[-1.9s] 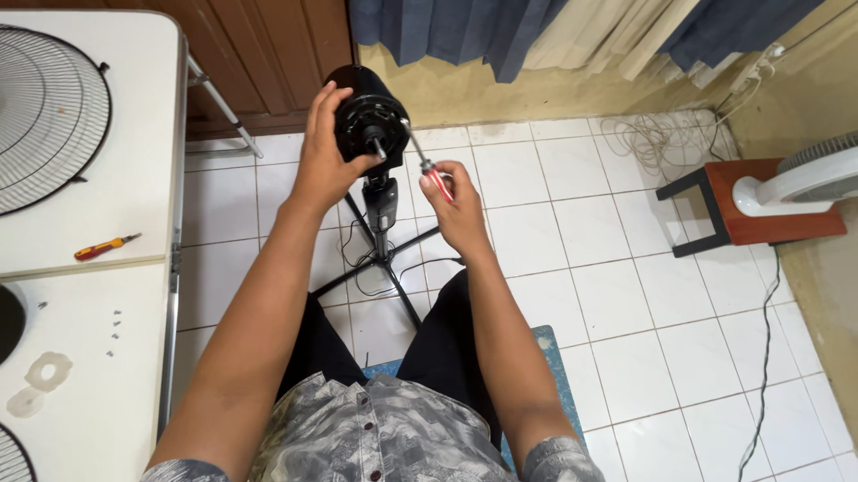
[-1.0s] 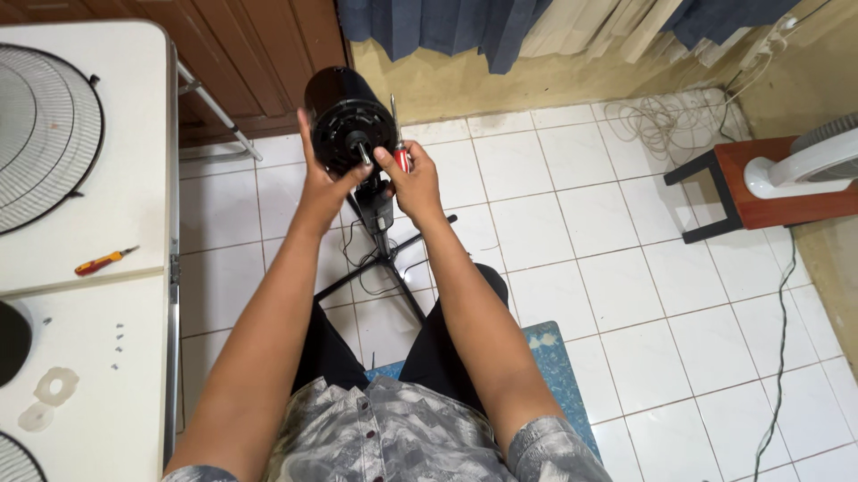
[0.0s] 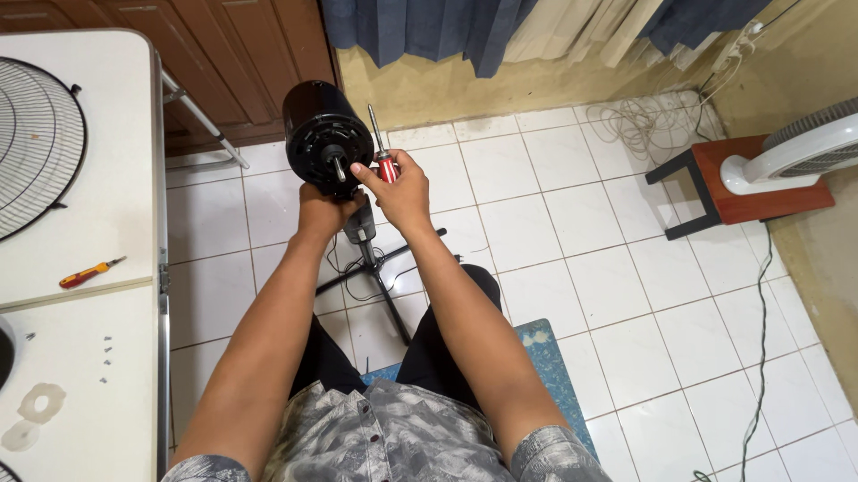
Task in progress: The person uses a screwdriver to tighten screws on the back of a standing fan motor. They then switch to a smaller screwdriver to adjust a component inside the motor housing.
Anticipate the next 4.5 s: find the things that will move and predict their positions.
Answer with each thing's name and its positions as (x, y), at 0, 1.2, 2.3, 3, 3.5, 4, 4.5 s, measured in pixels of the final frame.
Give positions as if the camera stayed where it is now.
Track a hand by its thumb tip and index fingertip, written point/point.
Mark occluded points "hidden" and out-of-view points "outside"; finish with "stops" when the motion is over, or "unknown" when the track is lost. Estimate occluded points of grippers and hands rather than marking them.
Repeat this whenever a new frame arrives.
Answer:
screwdriver with stars-and-stripes handle: (385, 158) (248, 262) (131, 276) (155, 278) stops
small yellow and red screwdriver: (90, 273) (90, 273) (90, 273) (109, 256) (119, 241) (175, 238) (334, 214)
black standing fan motor on its stand: (328, 137) (232, 137) stops
left hand: (360, 196)/(353, 186) (139, 293)/(127, 276) (75, 320)/(58, 306) (88, 309)/(69, 296) (80, 293)/(54, 277) (148, 252)/(144, 234) (324, 231)/(324, 219)
right hand: (353, 166)/(375, 166) (229, 277)/(227, 256) (121, 285)/(110, 274) (122, 258)/(120, 245) (136, 241)/(136, 234) (193, 238)/(190, 227) (338, 196)/(329, 191)

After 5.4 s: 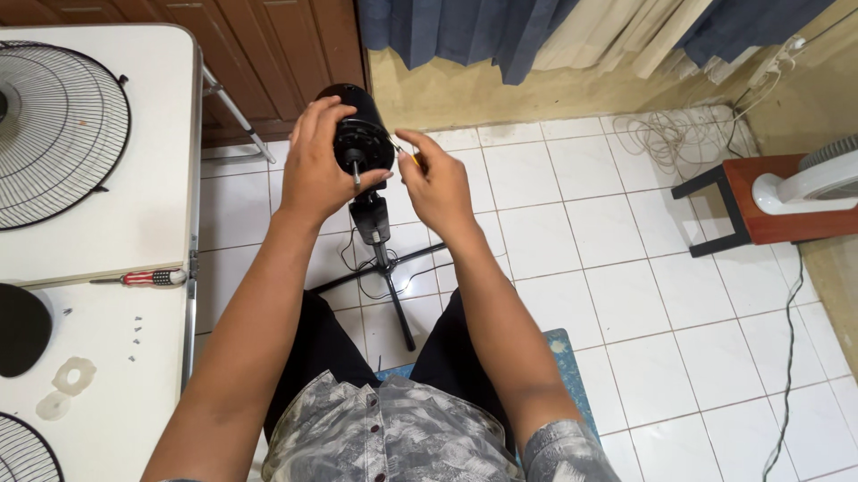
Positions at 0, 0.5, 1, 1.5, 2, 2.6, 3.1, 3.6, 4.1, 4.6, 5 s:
small yellow and red screwdriver: (417, 158) (410, 151) (402, 145) (397, 141) (393, 137) (389, 132) (393, 135) stops
black standing fan motor on its stand: (354, 134) (354, 130) (350, 127) (349, 129) (348, 128) (341, 124) (338, 122) (346, 129) stops
left hand: (387, 179)/(351, 111) (383, 162)/(354, 112) (368, 165)/(351, 113) (358, 168)/(351, 119) (354, 171)/(350, 123) (374, 174)/(311, 90) (380, 145)/(293, 106) (374, 146)/(312, 107) (378, 155)/(318, 110) stops
right hand: (402, 153)/(399, 129) (395, 145)/(385, 126) (385, 142)/(376, 127) (385, 142)/(375, 134) (383, 143)/(373, 136) (376, 131)/(365, 123) (385, 138)/(372, 128) (373, 138)/(365, 126) stops

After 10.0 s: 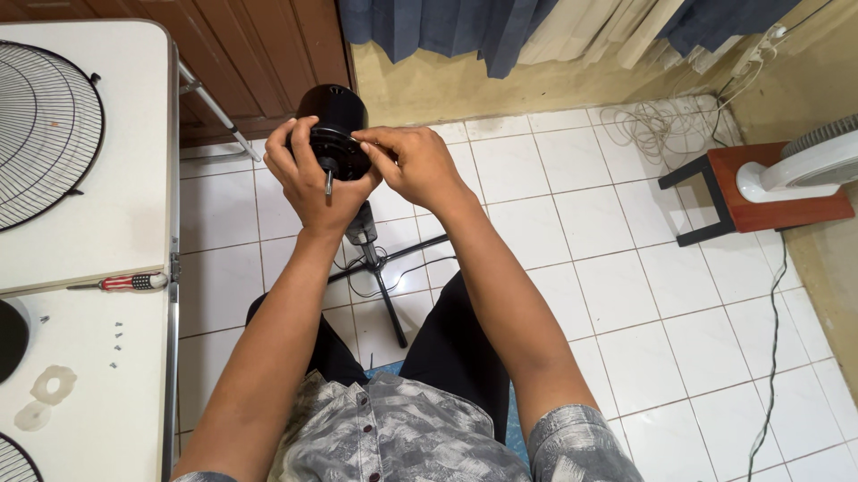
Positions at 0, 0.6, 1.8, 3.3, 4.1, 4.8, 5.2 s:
small yellow and red screwdriver: (383, 150) (383, 145) hidden hidden (349, 130) stops
left hand: (369, 151)/(314, 116) (366, 157)/(313, 116) (369, 161)/(314, 120) (352, 146)/(317, 118) (355, 157)/(296, 103) (364, 155)/(307, 103) (352, 164)/(313, 100)
right hand: (365, 145)/(355, 133) (367, 146)/(357, 135) (367, 147)/(367, 146) (356, 141)/(352, 130) (351, 136)/(351, 125) (361, 134)/(351, 128) (352, 146)/(356, 141)

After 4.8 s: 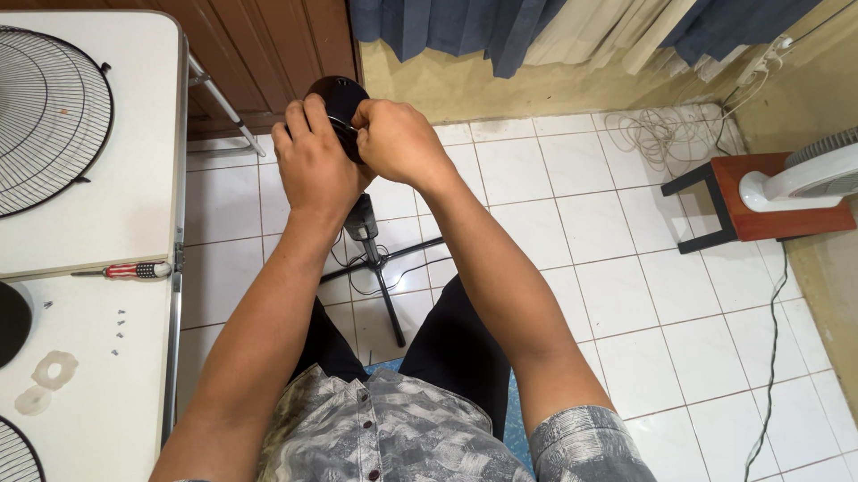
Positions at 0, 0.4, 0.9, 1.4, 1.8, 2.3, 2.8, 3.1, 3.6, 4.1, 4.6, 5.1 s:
small yellow and red screwdriver: (357, 130) (355, 126) (353, 121) (366, 131) (402, 145) (377, 137) (362, 131) (348, 128) (348, 127) (356, 127) (349, 129) hidden
left hand: (371, 153)/(317, 99) (358, 161)/(322, 96) (360, 144)/(327, 93) (370, 147)/(338, 99) (357, 153)/(329, 105) (339, 175)/(314, 115) (384, 156)/(303, 117) (366, 141)/(302, 116) (387, 150)/(310, 119) (385, 152)/(316, 111) (367, 146)/(318, 113) (357, 143)/(314, 112)
right hand: (368, 131)/(359, 125) (360, 143)/(363, 138) (362, 131)/(355, 120) (375, 140)/(365, 126) (386, 142)/(379, 128) (365, 135)/(363, 123) (353, 128)/(349, 110) (349, 131)/(353, 127) (353, 128)/(357, 125) (353, 132)/(356, 127) (351, 133)/(346, 121) (346, 134)/(344, 120)

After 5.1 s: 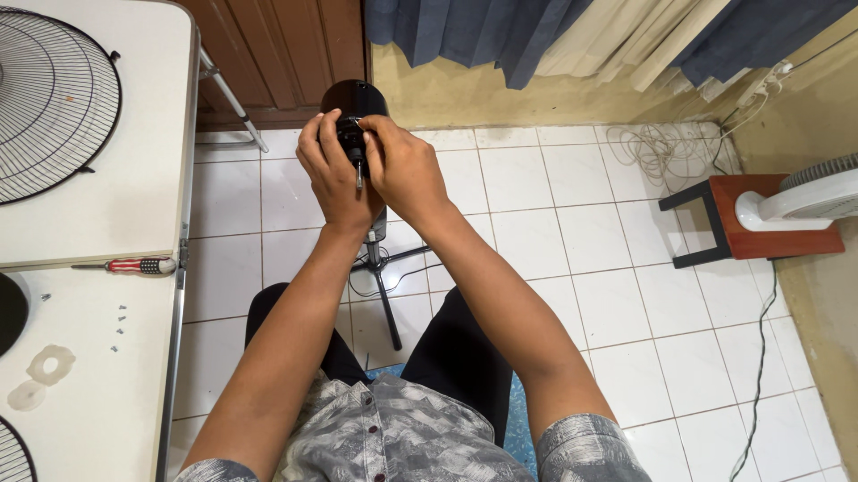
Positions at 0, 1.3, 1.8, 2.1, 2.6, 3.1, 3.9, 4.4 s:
left hand: (375, 144)/(335, 110) (396, 150)/(333, 115) (399, 158)/(335, 120) (407, 159)/(339, 118) (410, 160)/(338, 114) (391, 150)/(350, 112) (398, 167)/(340, 108) (386, 173)/(348, 118)
right hand: (367, 135)/(365, 120) (366, 128)/(362, 124) (373, 126)/(369, 128) (371, 129)/(369, 129) (368, 129)/(367, 126) (337, 133)/(352, 135) (396, 135)/(392, 128) (381, 141)/(386, 122)

